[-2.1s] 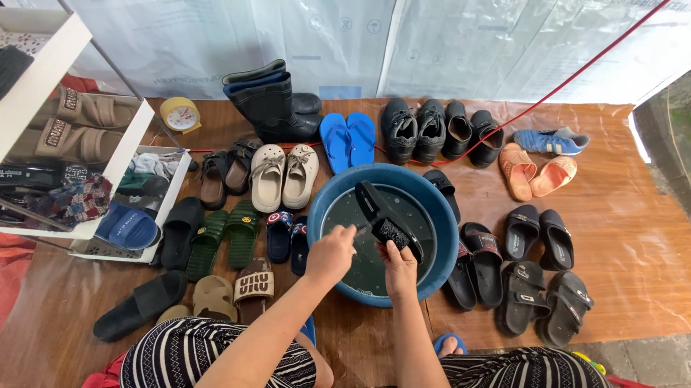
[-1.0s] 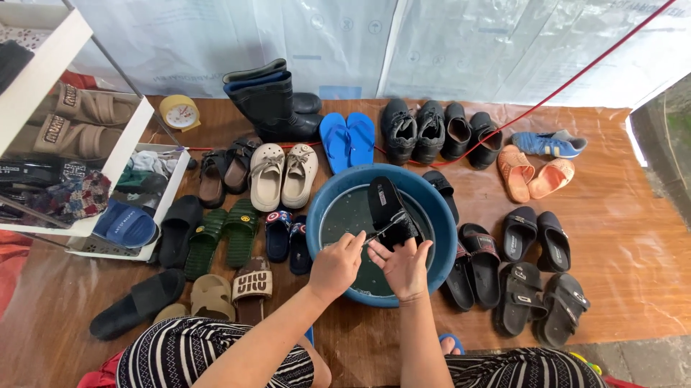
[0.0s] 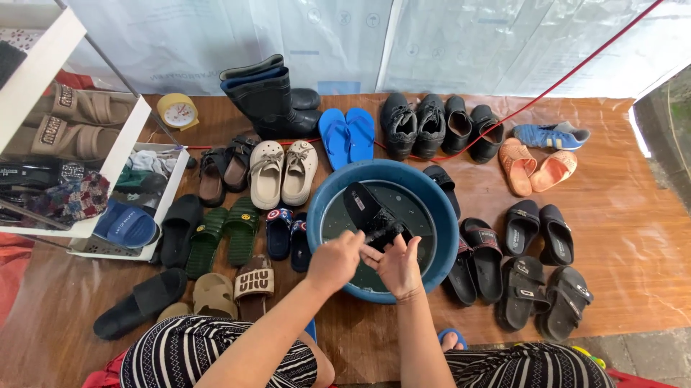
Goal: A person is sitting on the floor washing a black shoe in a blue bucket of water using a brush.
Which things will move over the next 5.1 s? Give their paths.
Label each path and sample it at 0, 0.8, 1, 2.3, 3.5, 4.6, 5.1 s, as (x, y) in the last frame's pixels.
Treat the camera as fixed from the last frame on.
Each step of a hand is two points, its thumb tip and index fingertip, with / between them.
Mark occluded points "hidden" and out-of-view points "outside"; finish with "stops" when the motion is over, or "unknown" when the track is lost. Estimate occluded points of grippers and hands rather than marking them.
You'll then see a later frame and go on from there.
black slide sandal with patterned strap: (377, 217) (377, 216) (370, 214) (385, 210) (405, 209) (412, 220) (409, 221)
black toothbrush-style brush: (370, 236) (372, 211) (380, 206) (380, 243) (347, 241) (384, 230) (374, 227)
left hand: (355, 246)/(362, 233) (367, 233)/(362, 224) (367, 226)/(362, 223) (364, 251)/(358, 254) (334, 238)/(336, 241) (366, 236)/(361, 245) (358, 231)/(354, 241)
right hand: (423, 237)/(388, 218) (427, 239)/(389, 218) (412, 236)/(385, 219) (433, 237)/(398, 216) (429, 238)/(417, 216) (402, 236)/(400, 225) (396, 239)/(389, 231)

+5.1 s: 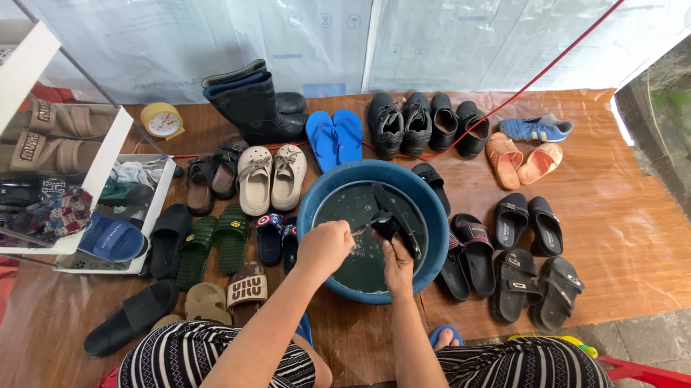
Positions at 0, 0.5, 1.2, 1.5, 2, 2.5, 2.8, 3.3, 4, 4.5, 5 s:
black slide sandal with patterned strap: (396, 220) (396, 217) (392, 212) (373, 216) (355, 210) (378, 201) (371, 206) (365, 215) (362, 211) (370, 208) (380, 206)
black toothbrush-style brush: (362, 228) (368, 236) (349, 206) (368, 205) (365, 200) (372, 232) (356, 222) (343, 215) (365, 222) (360, 218) (362, 212)
left hand: (345, 233)/(342, 244) (352, 238)/(350, 252) (350, 225)/(339, 234) (370, 226)/(361, 229) (362, 228)/(355, 227) (366, 240)/(361, 239) (345, 230)/(340, 234) (326, 213)/(320, 217) (354, 216)/(345, 221) (347, 213)/(338, 219) (342, 207)/(335, 214)
right hand: (385, 239)/(378, 231) (388, 236)/(384, 228) (403, 240)/(401, 225) (393, 243)/(387, 238) (373, 240)/(372, 244) (391, 232)/(386, 235) (386, 235)/(381, 238) (380, 238)/(375, 243) (378, 239)/(376, 245) (387, 235)/(382, 239) (396, 233)/(390, 237)

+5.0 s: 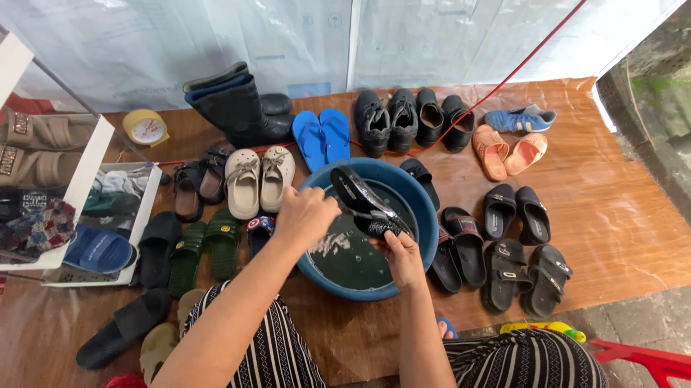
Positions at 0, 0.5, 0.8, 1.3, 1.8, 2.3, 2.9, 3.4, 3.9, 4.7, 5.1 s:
black slide sandal with patterned strap: (370, 206) (366, 209) (363, 204) (370, 202) (411, 204) (402, 204) (388, 201) (387, 202) (377, 205) stops
black toothbrush-style brush: (352, 212) (348, 218) (350, 216) (351, 215) hidden hidden (370, 217) (360, 208) (369, 223) (356, 211) (351, 211)
left hand: (331, 208)/(325, 216) (327, 213)/(318, 220) (323, 211)/(319, 220) (329, 214)/(321, 218) (307, 227)/(303, 235) (335, 253)/(335, 255) (347, 220)/(351, 220) (334, 215)/(337, 217) (340, 226)/(345, 230) (333, 214)/(332, 216) (329, 209)/(328, 214)
right hand: (387, 232)/(381, 236) (383, 232)/(376, 232) (380, 242)/(382, 220) (381, 247)/(388, 215) (408, 239)/(421, 217) (404, 240)/(415, 221) (391, 236)/(400, 215) (389, 235)/(397, 216) (389, 238)/(397, 217) (390, 245)/(397, 221) (396, 249)/(401, 221)

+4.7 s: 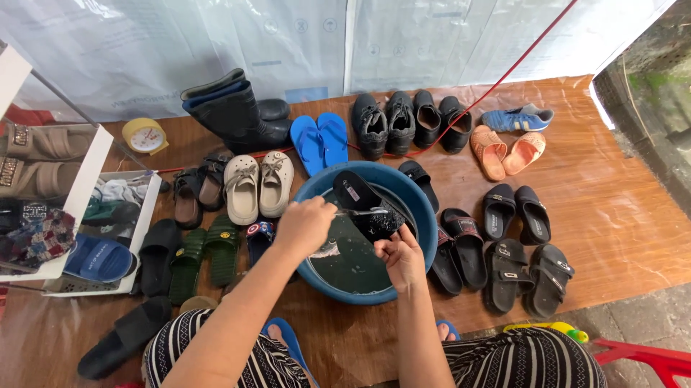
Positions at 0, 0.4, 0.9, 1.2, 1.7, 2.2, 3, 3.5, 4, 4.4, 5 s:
black slide sandal with patterned strap: (370, 208) (372, 209) (371, 208) (373, 207) (370, 202) (366, 205) (369, 208) (369, 213) (355, 219) (347, 222) (367, 211)
black toothbrush-style brush: (352, 212) (347, 213) (357, 230) (348, 221) (362, 224) (358, 215) (346, 208) (339, 204) (368, 202) (369, 197) (349, 209)
left hand: (330, 216)/(328, 218) (325, 212)/(325, 216) (335, 225)/(332, 230) (329, 219)/(326, 221) (339, 221)/(336, 224) (339, 215)/(337, 217) (323, 209)/(326, 214) (319, 207)/(318, 211) (354, 221)/(352, 218) (354, 217)/(349, 211) (333, 211)/(324, 213)
right hand: (388, 246)/(395, 222) (394, 249)/(399, 222) (394, 251)/(397, 223) (394, 250)/(398, 223) (386, 250)/(395, 221) (385, 251)/(393, 224) (381, 252)/(388, 225) (381, 250)/(389, 224) (378, 249)/(384, 221) (370, 244)/(368, 232) (387, 238)/(389, 230)

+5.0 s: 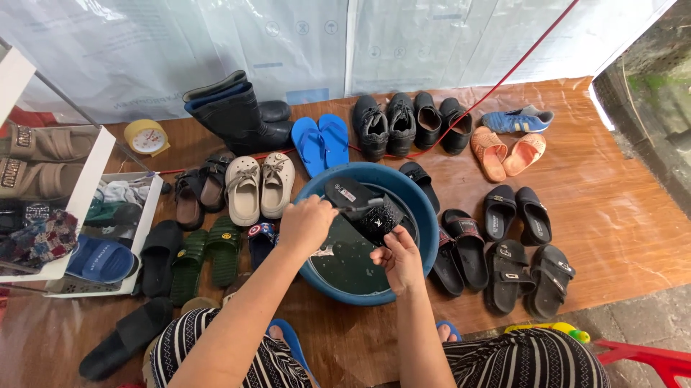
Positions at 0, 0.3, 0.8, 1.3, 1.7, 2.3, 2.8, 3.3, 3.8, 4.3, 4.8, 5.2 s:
black slide sandal with patterned strap: (368, 211) (365, 212) (367, 213) (371, 210) (378, 207) (379, 205) (386, 204) (382, 204) (387, 204) (406, 210) (401, 204) (399, 202)
black toothbrush-style brush: (350, 209) (347, 208) (364, 226) (359, 228) (354, 218) (366, 230) (360, 228) (359, 227) hidden hidden hidden (350, 212)
left hand: (334, 212)/(325, 213) (333, 210)/(325, 213) (342, 226)/(336, 228) (339, 224)/(335, 227) (335, 218)/(329, 223) (346, 229)/(340, 234) (342, 227)/(335, 233) (341, 224)/(335, 230) (322, 235)/(322, 233) (334, 266)/(332, 265) (322, 213)/(334, 206) (333, 214)/(331, 214)
right hand: (387, 238)/(389, 231) (383, 242)/(384, 229) (380, 244)/(381, 227) (388, 244)/(392, 225) (394, 242)/(400, 225) (394, 243)/(400, 228) (402, 242)/(404, 224) (400, 238)/(406, 227) (404, 230)/(410, 228) (421, 234)/(426, 234) (420, 234)/(422, 231) (426, 235)/(420, 230)

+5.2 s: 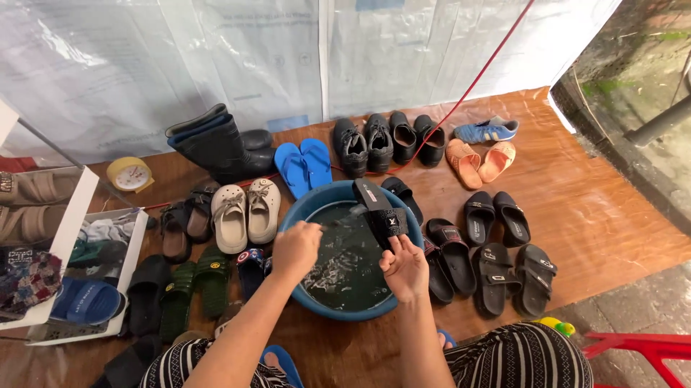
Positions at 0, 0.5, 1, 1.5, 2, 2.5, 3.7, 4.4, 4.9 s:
black slide sandal with patterned strap: (381, 214) (374, 218) (376, 215) (372, 217) (369, 215) (359, 222) (339, 242) (309, 230) (309, 236)
black toothbrush-style brush: (335, 228) (353, 237) (360, 243) (350, 239) (351, 228) (341, 231) (362, 263) (384, 283) (355, 289)
left hand: (319, 232)/(317, 233) (338, 245)/(337, 244) (340, 250)/(340, 249) (335, 246)/(333, 246) (332, 239)/(330, 239) (325, 238)/(321, 241) (344, 222)/(344, 229) (328, 219)/(319, 228) (297, 205)/(317, 220)
right hand: (409, 244)/(403, 239) (406, 243)/(396, 241) (410, 240)/(397, 239) (403, 241)/(387, 237) (393, 245)/(381, 233) (382, 248)/(372, 235) (359, 264)/(351, 252) (369, 269)/(364, 261) (369, 294)/(363, 282)

